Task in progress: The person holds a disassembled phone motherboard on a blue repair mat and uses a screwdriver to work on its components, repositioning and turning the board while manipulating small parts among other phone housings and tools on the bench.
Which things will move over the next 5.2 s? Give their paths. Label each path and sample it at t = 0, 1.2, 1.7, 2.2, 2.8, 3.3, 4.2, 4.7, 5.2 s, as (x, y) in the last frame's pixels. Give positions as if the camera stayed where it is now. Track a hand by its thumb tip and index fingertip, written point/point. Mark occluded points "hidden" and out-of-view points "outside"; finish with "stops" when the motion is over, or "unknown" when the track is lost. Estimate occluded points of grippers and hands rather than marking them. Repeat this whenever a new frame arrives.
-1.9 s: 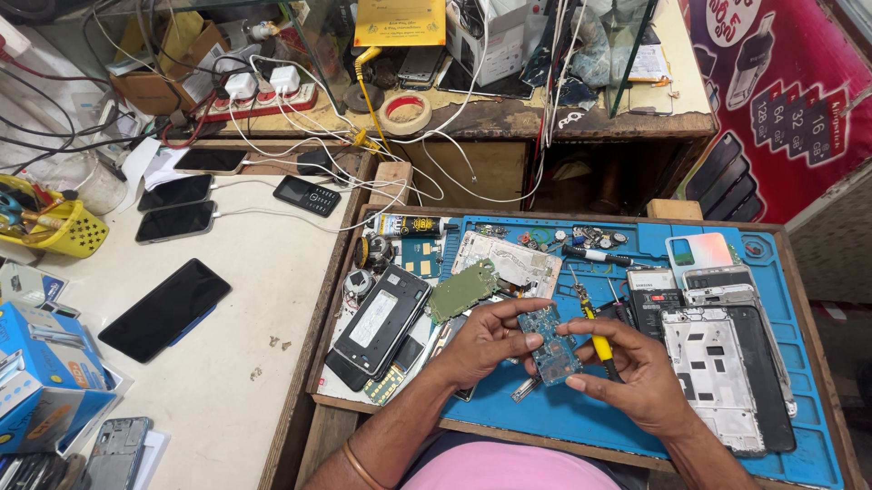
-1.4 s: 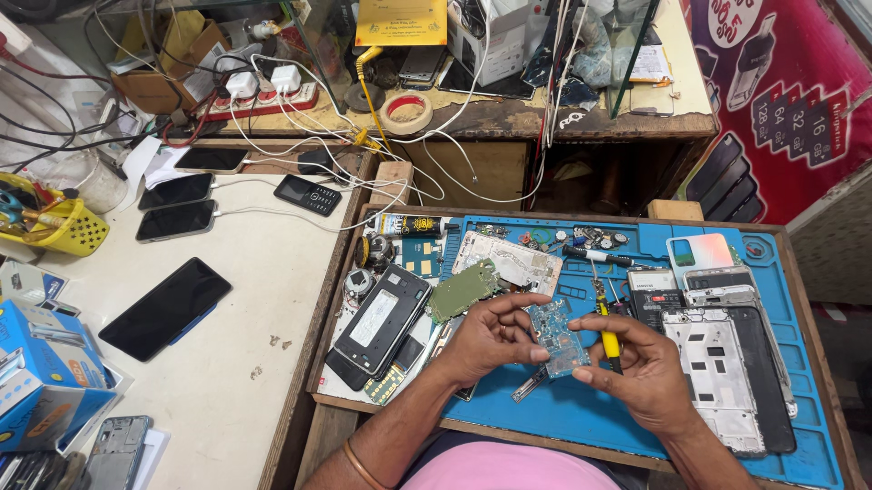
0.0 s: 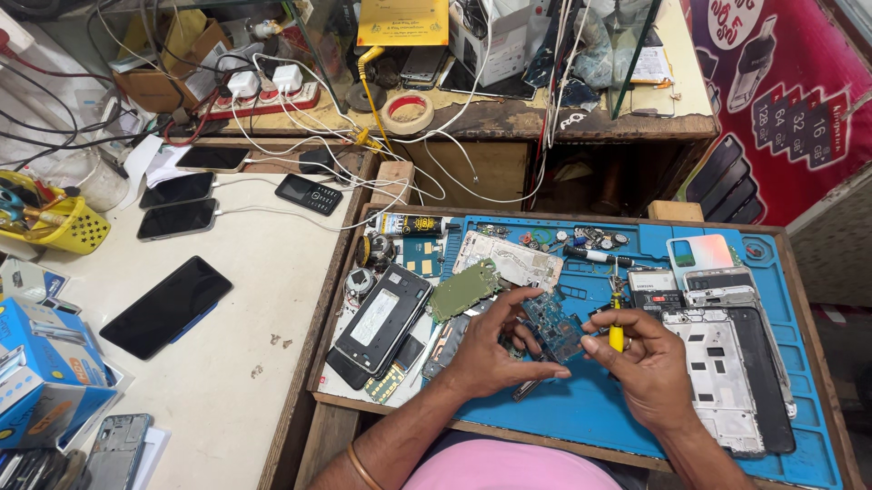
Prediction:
blue phone motherboard: (555, 327) (558, 360) (558, 358) (553, 349) (554, 346) (557, 337) (557, 338) (561, 332) (552, 330)
yellow and black screwdriver: (616, 331) (606, 331) (605, 334) (598, 335) (599, 334) (605, 329) (606, 338) (609, 332) (599, 335)
left hand: (558, 379)/(541, 293) (555, 392)/(545, 345) (555, 389)/(548, 345) (551, 377)/(540, 336) (551, 378)/(545, 331) (549, 368)/(545, 317) (547, 367)/(548, 315) (530, 343)/(539, 306) (514, 315)/(538, 291)
right hand: (595, 347)/(597, 321) (592, 348)/(586, 324) (591, 352)/(584, 323) (583, 376)/(579, 317) (576, 376)/(577, 316) (578, 368)/(584, 312) (575, 371)/(585, 317) (582, 363)/(589, 309) (573, 371)/(581, 312)

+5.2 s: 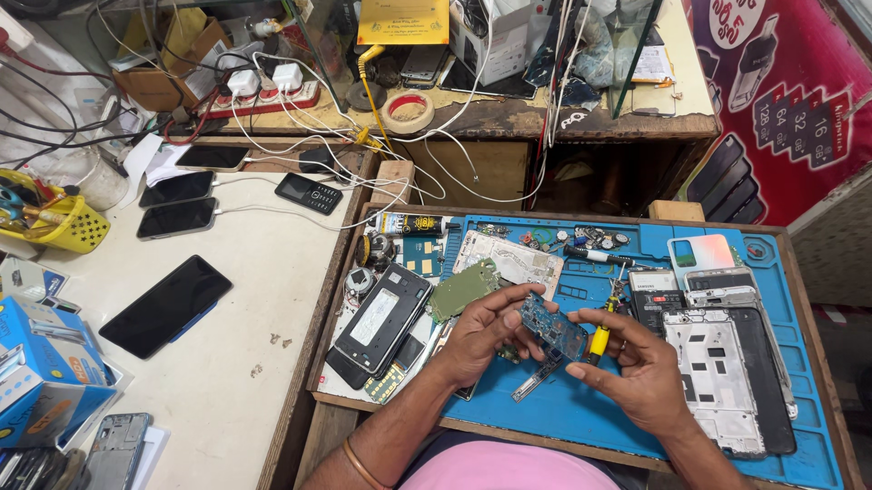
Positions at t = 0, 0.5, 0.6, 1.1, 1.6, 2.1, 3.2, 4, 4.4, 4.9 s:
blue phone motherboard: (553, 331) (551, 328) (550, 329) (526, 304) (541, 317) (539, 316) (523, 303) (525, 313) (529, 311) (532, 312)
yellow and black screwdriver: (601, 336) (600, 335) (599, 334) (612, 319) (628, 356) (622, 345) (623, 343) (621, 348) stops
left hand: (515, 316)/(540, 291) (535, 340)/(540, 292) (542, 352)/(545, 295) (532, 328)/(513, 289) (547, 344)/(530, 306) (543, 342)/(526, 302) (532, 325)/(512, 290) (533, 329)/(513, 292) (540, 335)/(526, 294) (534, 329)/(525, 296)
right hand: (574, 372)/(583, 313) (569, 362)/(578, 307) (569, 363)/(577, 307) (574, 368)/(608, 292) (612, 358)/(596, 336) (600, 342)/(590, 328) (604, 338)/(597, 321) (599, 344)/(594, 328) stops

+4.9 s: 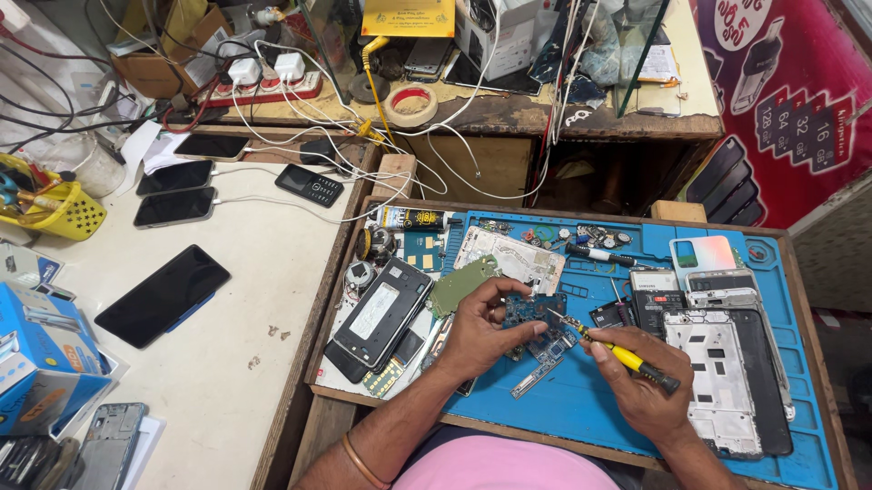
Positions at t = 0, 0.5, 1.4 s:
left hand: (538, 328)/(529, 295) (526, 309)/(535, 286) (543, 337)/(539, 287)

